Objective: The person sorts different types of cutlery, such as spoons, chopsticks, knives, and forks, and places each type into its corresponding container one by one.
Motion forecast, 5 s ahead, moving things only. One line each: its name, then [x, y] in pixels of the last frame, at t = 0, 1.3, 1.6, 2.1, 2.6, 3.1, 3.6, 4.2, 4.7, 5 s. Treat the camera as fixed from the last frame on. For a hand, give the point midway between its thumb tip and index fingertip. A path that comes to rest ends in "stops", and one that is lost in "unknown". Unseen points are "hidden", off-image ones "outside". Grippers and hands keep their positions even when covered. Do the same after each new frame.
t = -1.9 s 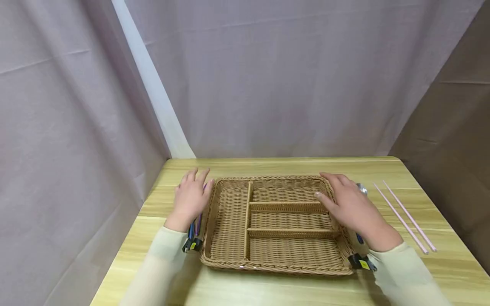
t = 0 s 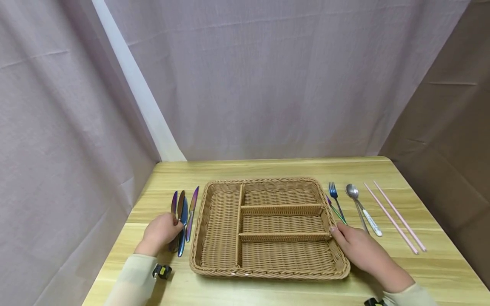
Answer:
rose-gold table knife: [178, 219] [203, 210] [209, 211] [216, 214] [216, 217] [214, 222] [218, 221] [221, 221] stops
left hand: [185, 228] [208, 217] [214, 218] [220, 219] [221, 221] [222, 223] [226, 223] [231, 225] stops

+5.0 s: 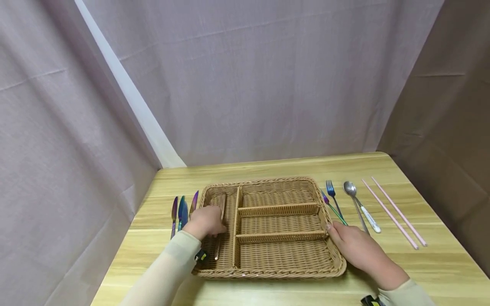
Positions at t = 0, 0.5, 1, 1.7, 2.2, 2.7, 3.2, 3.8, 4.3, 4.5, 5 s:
left hand: [230, 230] [231, 228] [232, 208] [216, 190] [198, 198] [190, 218] [188, 226] [190, 230] stops

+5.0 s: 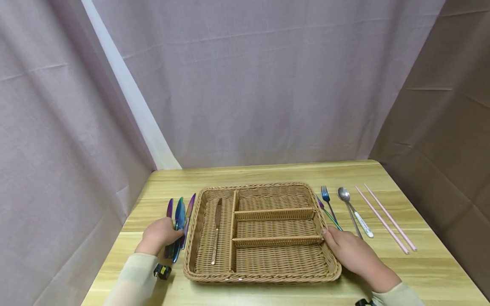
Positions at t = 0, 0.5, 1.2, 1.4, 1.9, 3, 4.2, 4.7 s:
blue table knife: [179, 233] [181, 232] [185, 231] [184, 231] [185, 231] [185, 229] [181, 204] [187, 208]
left hand: [187, 234] [189, 232] [190, 232] [193, 232] [194, 232] [195, 233] [194, 204] [207, 199]

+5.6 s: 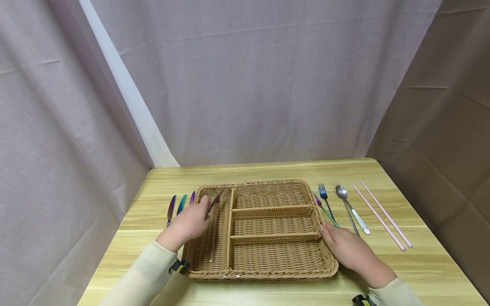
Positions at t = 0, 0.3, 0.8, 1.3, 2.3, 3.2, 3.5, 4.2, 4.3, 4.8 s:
blue table knife: [205, 215] [208, 217] [216, 220] [219, 224] [224, 227] stops
left hand: [217, 213] [223, 218] [228, 223] [232, 227] [232, 225] [210, 204] [201, 206] [196, 219] [196, 221] [197, 228]

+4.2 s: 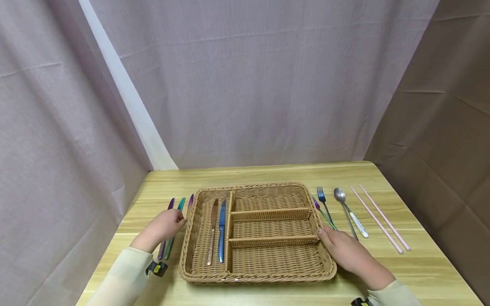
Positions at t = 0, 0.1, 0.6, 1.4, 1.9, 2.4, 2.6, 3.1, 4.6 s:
iridescent purple table knife: [186, 222] [186, 222] [186, 221] [186, 221] [185, 221] [185, 221] [183, 220] [178, 215] [196, 210]
left hand: [194, 221] [195, 224] [195, 231] [194, 232] [195, 231] [192, 227] [190, 226] [187, 220] [200, 220]

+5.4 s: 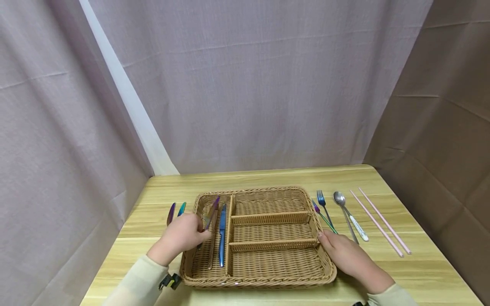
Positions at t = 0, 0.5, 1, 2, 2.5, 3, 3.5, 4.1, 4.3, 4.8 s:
iridescent purple table knife: [207, 224] [207, 227] [209, 229] [212, 232] [216, 233] stops
left hand: [209, 233] [211, 234] [213, 233] [219, 240] [221, 245] [224, 247] [222, 241] [210, 219] [204, 215] [191, 220]

